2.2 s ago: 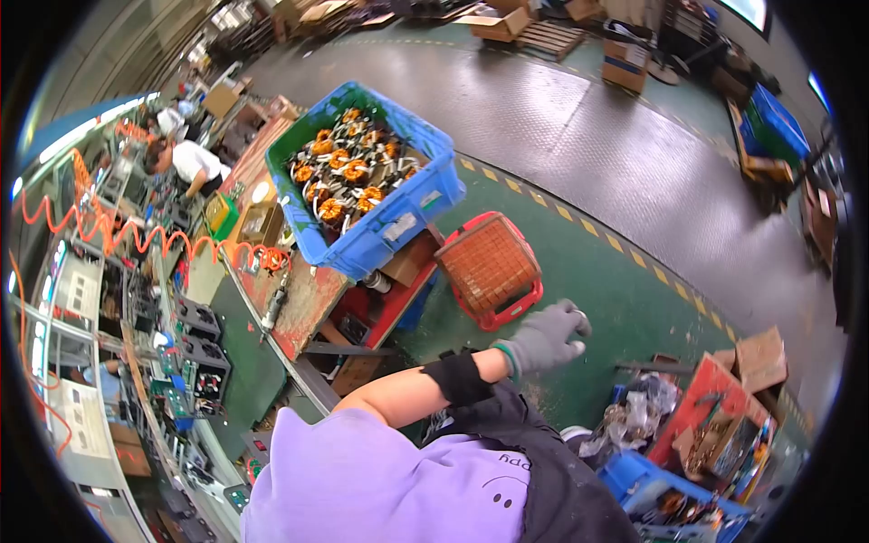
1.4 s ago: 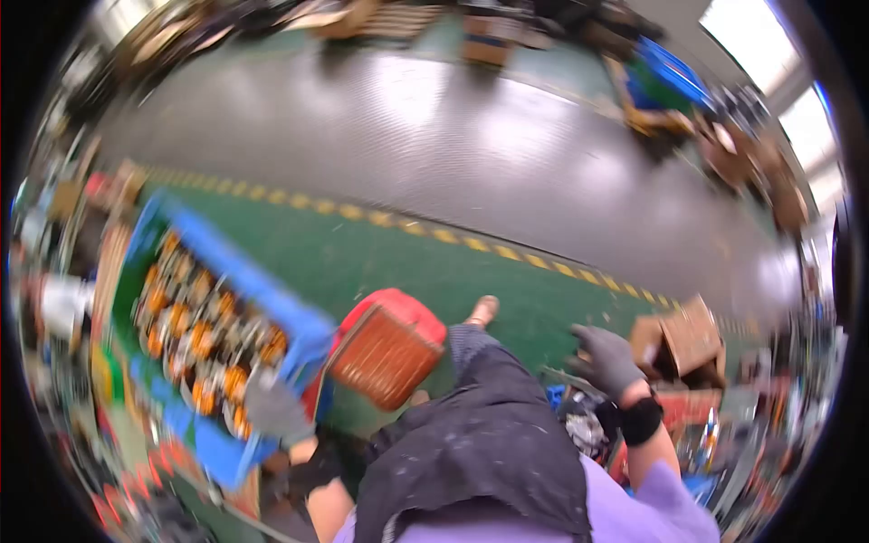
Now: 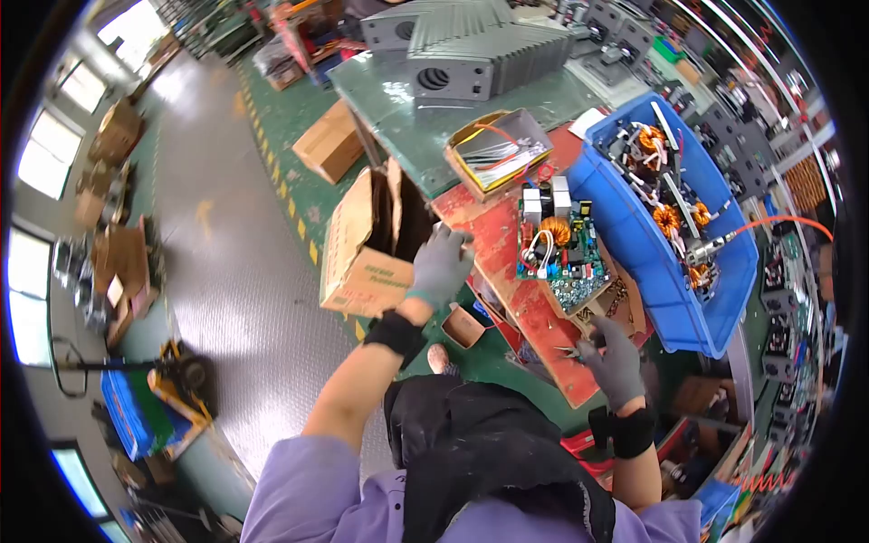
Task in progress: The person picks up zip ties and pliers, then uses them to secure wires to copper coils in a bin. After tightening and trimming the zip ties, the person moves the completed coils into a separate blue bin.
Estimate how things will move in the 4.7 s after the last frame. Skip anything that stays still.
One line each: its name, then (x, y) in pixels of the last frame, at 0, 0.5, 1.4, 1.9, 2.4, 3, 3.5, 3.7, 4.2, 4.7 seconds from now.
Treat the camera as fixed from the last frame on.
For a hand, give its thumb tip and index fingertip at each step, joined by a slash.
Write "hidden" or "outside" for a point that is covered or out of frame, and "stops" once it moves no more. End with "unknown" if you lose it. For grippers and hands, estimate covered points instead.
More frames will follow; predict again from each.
orange-handled pliers: (497, 137) (503, 138) (496, 113) (515, 132) (648, 334) (692, 529) outside (711, 532) (712, 508) (708, 510)
bundle of white zip ties: (506, 157) (506, 157) (542, 110) (691, 158) (662, 473) outside outside outside outside outside
left hand: (468, 250)/(466, 239) (501, 162)/(497, 158) (509, 90)/(513, 92) (515, 126)/(514, 126) (565, 83)/(556, 75) (695, 529)/(693, 530) outside (709, 531)/(709, 531) (708, 514)/(709, 513) outside
right hand: (584, 346)/(595, 321) (618, 406)/(635, 391) (526, 111)/(529, 110) (664, 119)/(652, 116) (669, 474)/(671, 463) outside outside outside outside outside

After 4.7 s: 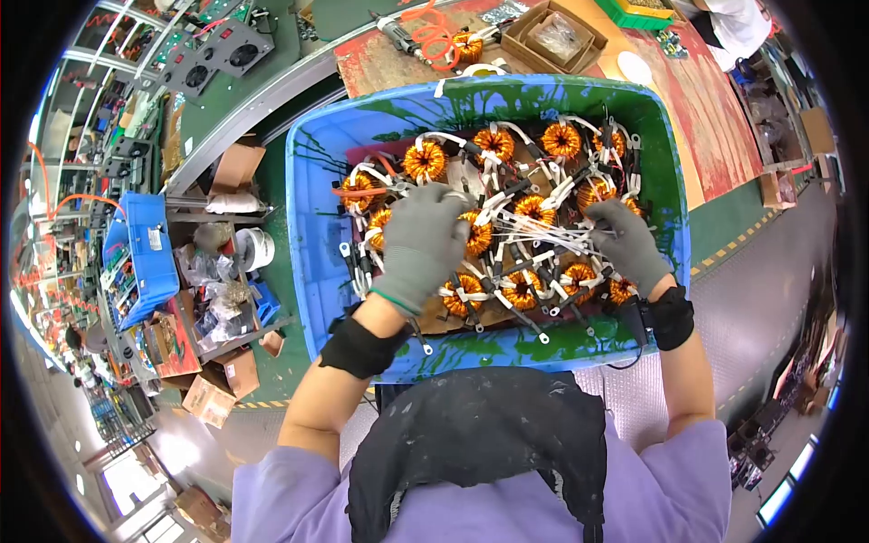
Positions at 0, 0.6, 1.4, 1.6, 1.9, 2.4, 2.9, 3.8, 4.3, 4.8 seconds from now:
bundle of white zip ties: (547, 233) (494, 313) (466, 265) (443, 256) (420, 266) (445, 205) (415, 209) (398, 196) (385, 199) (388, 208)
copper coil with wire leads: (474, 233) (474, 233) (474, 233) (474, 233) (474, 233) (477, 237) (469, 249) (455, 238) (441, 248) (443, 249)
single white zip tie: hidden hidden (480, 295) (495, 252) (557, 259) (554, 257) (509, 176) (450, 197) (422, 219) (418, 223)
left hand: (459, 220)/(467, 206) (525, 223)/(545, 272) (481, 252)/(493, 258) (453, 237)/(470, 246) (421, 215)/(437, 216) (506, 193)/(501, 180) (440, 200)/(444, 194) (421, 177)/(427, 172) (404, 189)/(413, 190) (408, 213)/(411, 207)
right hand: (598, 232)/(592, 210) (517, 310)/(516, 306) (494, 303)/(488, 315) (517, 256)/(509, 248) (567, 272)/(572, 268) (577, 272)/(570, 259) (499, 198)/(486, 187) (477, 189)/(467, 194) (430, 229)/(433, 234) (424, 231)/(434, 229)

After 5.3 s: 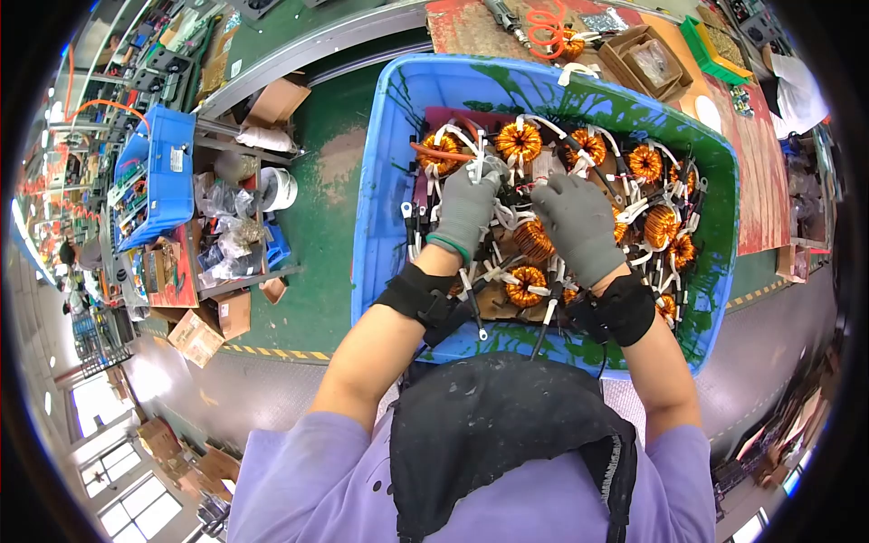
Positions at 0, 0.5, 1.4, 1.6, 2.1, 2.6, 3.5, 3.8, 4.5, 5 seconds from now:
bundle of white zip ties: (477, 174) (487, 183) (488, 185) (484, 187) (477, 170) (533, 192) (534, 184) (565, 175) (558, 153) (524, 187)
single white zip tie: hidden hidden hidden hidden (552, 153) (634, 211) (661, 201) (668, 200) (606, 197) (622, 192)
left hand: (497, 175)/(500, 174) (508, 192)/(511, 200) (519, 201)/(522, 189) (514, 205)/(513, 196) (530, 163)/(515, 147) (580, 201)/(568, 184) (580, 200)/(592, 194) (579, 187)/(581, 174) (572, 163)/(577, 157) (592, 186)/(582, 164)
right hand: (542, 205)/(541, 199) (534, 185)/(525, 168) (530, 196)/(526, 210) (536, 178)/(529, 187) (581, 145)/(574, 135) (645, 245)/(644, 239) (660, 253)/(659, 251) (666, 251)/(665, 248) (638, 240)/(630, 233) (645, 237)/(639, 229)

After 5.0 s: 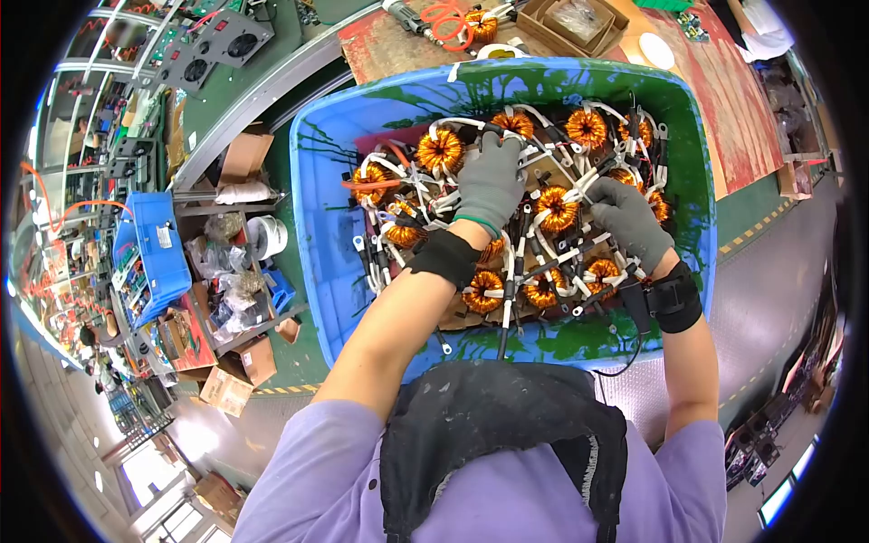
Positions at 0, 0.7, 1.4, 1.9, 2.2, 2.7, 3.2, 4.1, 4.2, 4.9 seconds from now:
bundle of white zip ties: (455, 194) (471, 140) (472, 140) (473, 138) (472, 139) (473, 139) (473, 140) (481, 132) (480, 133) (471, 145)
single white zip tie: (559, 170) (546, 180) (544, 172) (546, 169) (548, 166) (548, 174) (549, 164) (553, 167) (555, 166) (533, 174)
left hand: (527, 173)/(510, 153) (492, 136)/(503, 142) (488, 136)/(504, 143) (487, 136)/(502, 143) (489, 137)/(503, 143) (490, 138)/(503, 141) (490, 138)/(503, 140) (493, 133)/(507, 141) (492, 133)/(507, 141) (508, 154)/(497, 143)
right hand: (597, 212)/(589, 204) (594, 199)/(586, 193) (587, 183)/(584, 182) (590, 181)/(586, 179) (595, 183)/(587, 179) (590, 181)/(583, 181) (592, 174)/(587, 171) (597, 171)/(590, 171) (597, 170)/(590, 170) (554, 184)/(554, 182)

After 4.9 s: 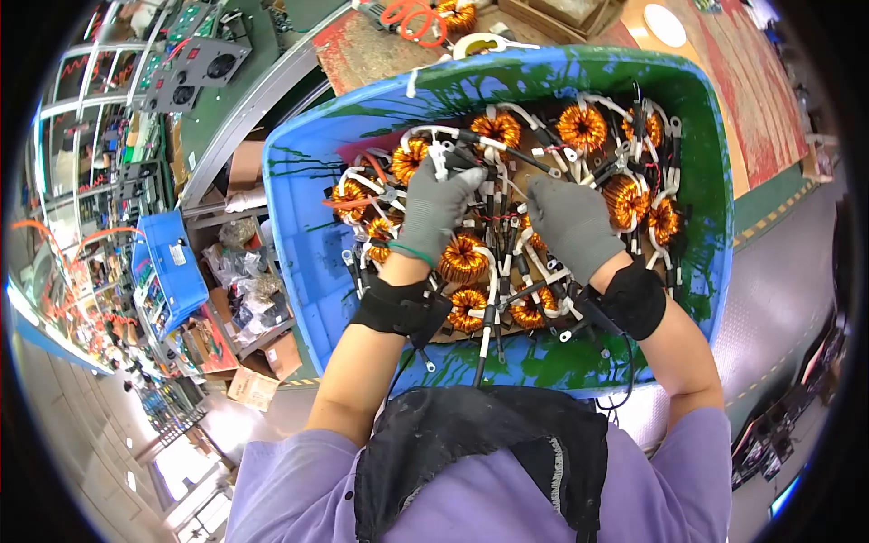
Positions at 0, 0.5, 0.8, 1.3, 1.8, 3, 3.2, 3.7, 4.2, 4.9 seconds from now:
bundle of white zip ties: (439, 164) (431, 168) (447, 156) (463, 154) (469, 156) (497, 164) (489, 165) (489, 170) (494, 159) (486, 167)
single white zip tie: (515, 187) (494, 140) (487, 157) (491, 159) (496, 162) (514, 161) (509, 173) hidden hidden hidden
left hand: (481, 171)/(470, 157) (463, 159)/(463, 159) (484, 170)/(478, 144) (489, 180)/(486, 133) (496, 182)/(492, 137) (505, 188)/(490, 158) (500, 185)/(484, 161) (503, 183)/(484, 165) (504, 179)/(487, 155) (495, 185)/(484, 162)
right hand: (539, 199)/(539, 195) (523, 179)/(512, 167) (496, 157)/(488, 143) (508, 149)/(499, 141) (516, 150)/(501, 142) (519, 158)/(516, 158) (513, 174)/(509, 161) (519, 179)/(515, 169) (515, 180)/(515, 172) (510, 185)/(504, 175)

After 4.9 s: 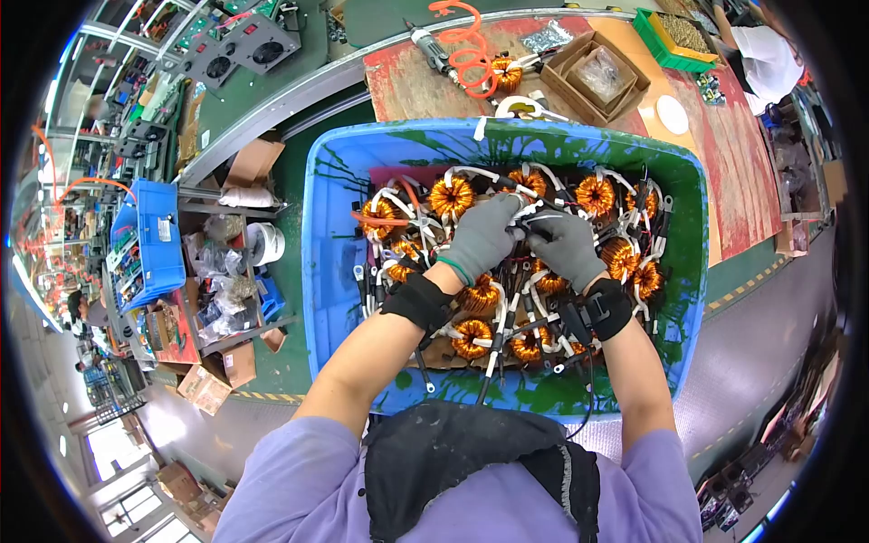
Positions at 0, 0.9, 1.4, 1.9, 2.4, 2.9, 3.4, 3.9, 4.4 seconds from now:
bundle of white zip ties: (517, 216) (522, 216) (499, 240) (633, 203) (612, 182) (614, 183) (618, 184) (638, 206) (643, 209)
single white zip tie: hidden (537, 217) (608, 276) (661, 288) (641, 274) (645, 278) (642, 254) (662, 237) (658, 227)
left hand: (521, 233)/(516, 212) (527, 228)/(518, 209) (557, 243)/(558, 225) (653, 222)/(643, 202) (627, 201)/(617, 194) (631, 204)/(622, 190) (635, 210)/(627, 206) (647, 225)/(646, 228) (650, 227)/(649, 231)
right hand: (534, 235)/(529, 225) (539, 223)/(542, 228) (626, 300)/(628, 296) (662, 315)/(654, 304) (642, 305)/(632, 297) (650, 311)/(638, 303) (648, 279)/(645, 266) (676, 233)/(677, 216) (669, 229)/(666, 217)

